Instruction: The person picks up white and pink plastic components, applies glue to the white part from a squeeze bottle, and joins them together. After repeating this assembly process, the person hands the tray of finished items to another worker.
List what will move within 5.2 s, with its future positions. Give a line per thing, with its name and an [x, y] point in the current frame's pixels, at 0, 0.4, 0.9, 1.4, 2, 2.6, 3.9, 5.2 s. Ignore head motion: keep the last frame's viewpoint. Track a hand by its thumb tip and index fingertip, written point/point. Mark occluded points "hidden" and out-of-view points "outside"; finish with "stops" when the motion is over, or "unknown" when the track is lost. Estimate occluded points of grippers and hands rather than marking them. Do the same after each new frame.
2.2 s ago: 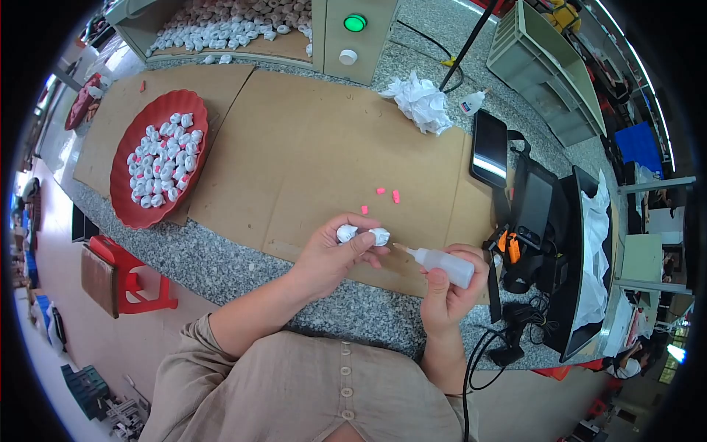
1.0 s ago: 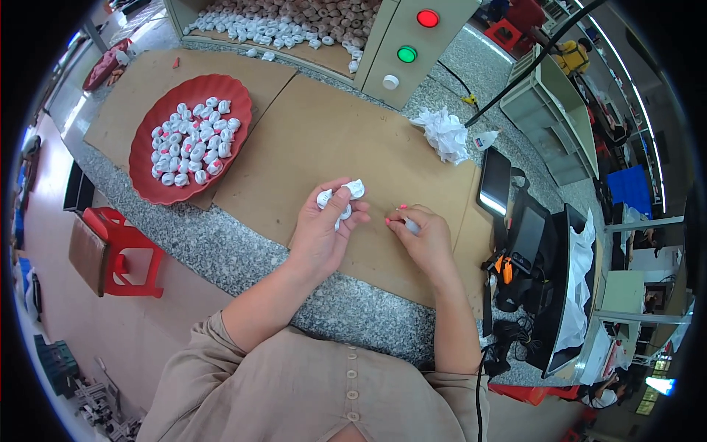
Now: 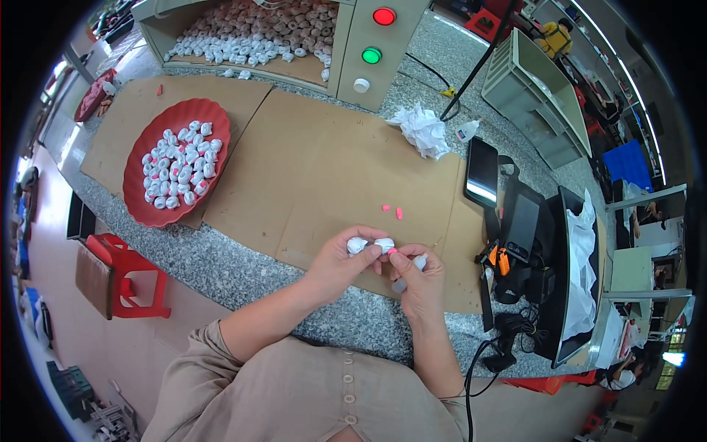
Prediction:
translucent glue squeeze bottle: [411, 271] [409, 269] [411, 269] [410, 266] [404, 264] [404, 264] [458, 245] [448, 264]
white plastic part: [356, 245] [356, 250] [357, 256] [354, 248] [350, 237] [371, 229] [388, 236] [391, 244]
small pink plastic piece: [392, 252] [388, 253] [385, 256] [384, 246] [379, 244] hidden hidden hidden
left hand: [378, 248]/[385, 238] [380, 253]/[386, 242] [379, 259]/[383, 248] [377, 249]/[380, 244] [371, 237]/[375, 233] [385, 228]/[389, 228] [378, 226]/[390, 228] [381, 236]/[392, 235]
right hand: [395, 256]/[400, 251] [392, 257]/[395, 253] [392, 256]/[392, 248] [388, 255]/[389, 249] [387, 249]/[384, 244] [391, 235]/[389, 242] [458, 250]/[465, 232] [447, 265]/[458, 252]

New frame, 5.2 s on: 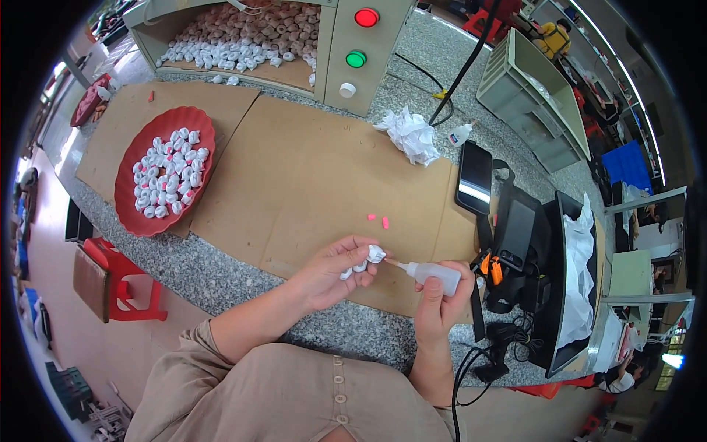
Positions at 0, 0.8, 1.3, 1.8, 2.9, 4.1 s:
translucent glue squeeze bottle: [434, 276] [426, 284] [431, 283] [432, 283] [450, 275] [405, 214]
right hand: [433, 277]/[446, 263] [415, 285]/[439, 271] [418, 284]/[440, 270] [422, 283]/[442, 269] [443, 276]/[458, 265] [387, 218]/[392, 214]

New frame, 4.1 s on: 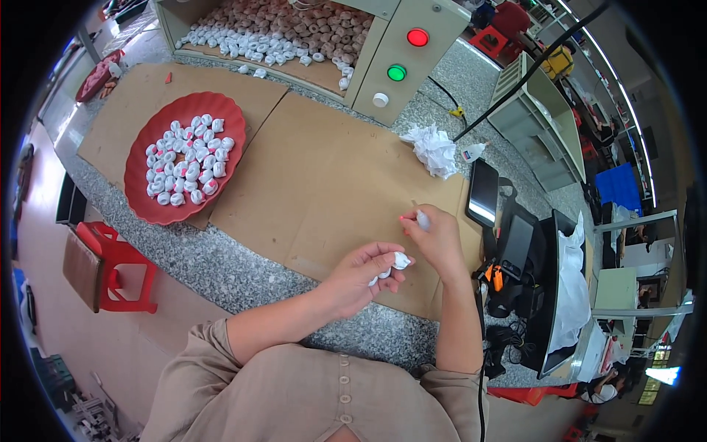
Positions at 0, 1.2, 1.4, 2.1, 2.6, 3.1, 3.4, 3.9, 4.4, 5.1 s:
translucent glue squeeze bottle: [423, 221] [427, 280] [425, 276] [423, 271] [416, 279] [451, 268] [465, 271] [464, 279] [456, 281] [454, 279]
white plastic part: [401, 261] [396, 267] [396, 263] [395, 254] [197, 156] hidden hidden hidden hidden hidden
white plastic part: [384, 273] [376, 266] [375, 262] [379, 256] [392, 252] [405, 248] [394, 253] [399, 255] stops
white plastic part: [372, 282] hidden hidden hidden hidden [382, 267] [377, 269] stops
small pink plastic piece: [402, 219] [402, 272] [402, 268] hidden hidden hidden hidden hidden hidden hidden
left hand: [392, 255]/[404, 252] [391, 265]/[399, 259] [392, 265]/[398, 257] [395, 257]/[399, 251] [219, 155]/[207, 146] [396, 232]/[409, 240] [390, 236]/[400, 245] [395, 243]/[405, 248] stops
right hand: [407, 224]/[410, 220] [403, 273]/[405, 265] [402, 270]/[403, 263] [402, 264]/[403, 260] [418, 257]/[418, 253] [461, 262]/[458, 250] [463, 272]/[472, 260] [465, 276]/[472, 270] [456, 278]/[465, 272] [452, 276]/[462, 271]

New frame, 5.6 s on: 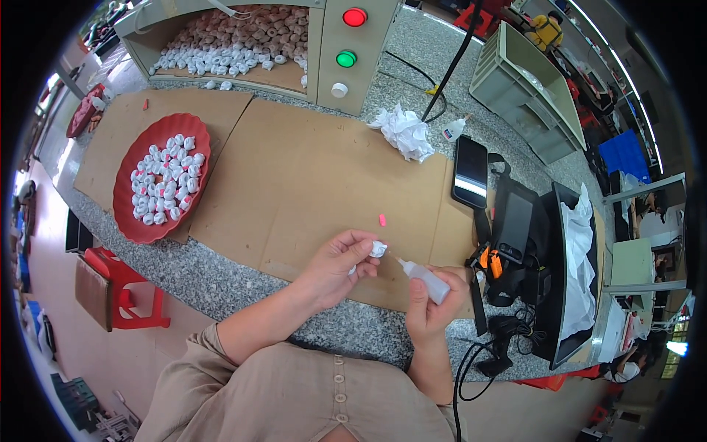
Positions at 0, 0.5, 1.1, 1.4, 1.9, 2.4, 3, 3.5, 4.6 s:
translucent glue squeeze bottle: [426, 282] [433, 280] [435, 278] [456, 256] [423, 240] [405, 222] [394, 283] [391, 283] [380, 272]
white plastic part: [378, 249] [377, 249] [377, 251] [376, 250] [366, 237] [360, 230] [379, 248] [378, 251] [361, 247]
white plastic part: [351, 271] [351, 269] [351, 270] [351, 271] [346, 261] [342, 256] hidden hidden hidden
small pink plastic piece: [382, 223] [382, 223] [382, 223] [382, 223] [382, 223] [383, 236] [385, 255] [383, 253] hidden
left hand: [367, 241]/[377, 239] [366, 240]/[376, 238] [366, 241]/[376, 239] [366, 240]/[376, 238] [356, 230]/[366, 229] [347, 222]/[358, 221] [374, 249]/[382, 242] [373, 250]/[380, 246] [361, 243]/[360, 241]
right hand: [412, 279]/[438, 271] [420, 276]/[442, 267] [422, 275]/[442, 268] [451, 254]/[460, 250] [414, 221]/[415, 214] [390, 222]/[394, 218] [391, 254]/[389, 258] [390, 251]/[385, 256] [366, 252]/[361, 254]

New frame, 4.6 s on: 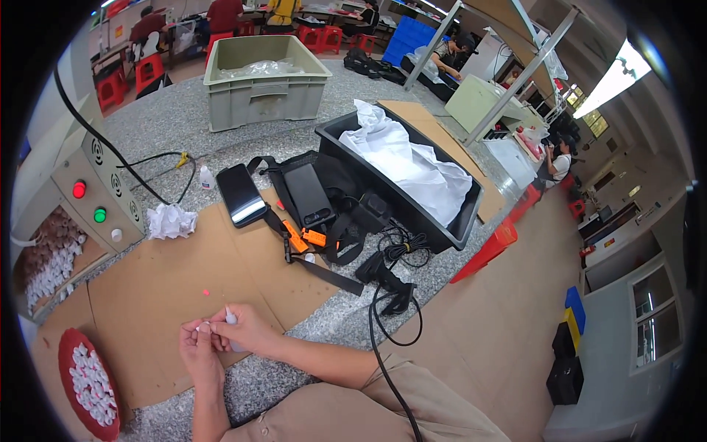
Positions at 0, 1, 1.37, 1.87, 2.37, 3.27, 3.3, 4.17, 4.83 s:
translucent glue squeeze bottle: [233, 329] [251, 304] [250, 291] [253, 279] [250, 294] stops
white plastic part: hidden [185, 332] [208, 311] [210, 311] stops
left hand: [201, 324]/[202, 323] [171, 327]/[174, 323] [196, 308]/[205, 300] [197, 313]/[207, 298] stops
right hand: [211, 327]/[211, 330] [240, 285]/[227, 283] [246, 271]/[232, 266] [250, 275]/[253, 263] [245, 297]/[249, 280] [244, 294]/[246, 280] [244, 295]/[246, 281] [246, 298]/[250, 282] [245, 302]/[248, 286]

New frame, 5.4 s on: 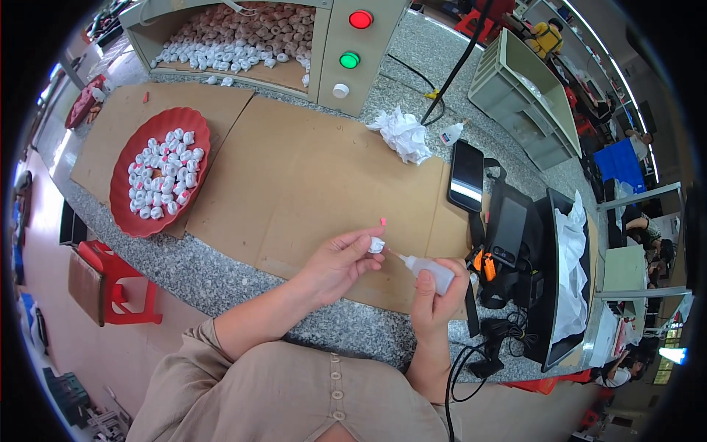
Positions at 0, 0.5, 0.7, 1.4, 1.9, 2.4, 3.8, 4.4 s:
translucent glue squeeze bottle: [431, 274] [432, 276] [442, 268] [420, 234] [385, 225] [414, 266] [405, 258] [399, 248]
white plastic part: [376, 244] [372, 242] [370, 241] [344, 207] [339, 209] [381, 236] [371, 240] [366, 233]
small pink plastic piece: [382, 221] [382, 221] [382, 221] [382, 221] [389, 233] [395, 245] hidden hidden
right hand: [425, 270]/[440, 260] [423, 273]/[439, 263] [437, 263]/[447, 258] [425, 226]/[421, 220] [382, 221]/[389, 219] [400, 246]/[397, 242] [383, 250]/[381, 246] [378, 242]/[378, 239]

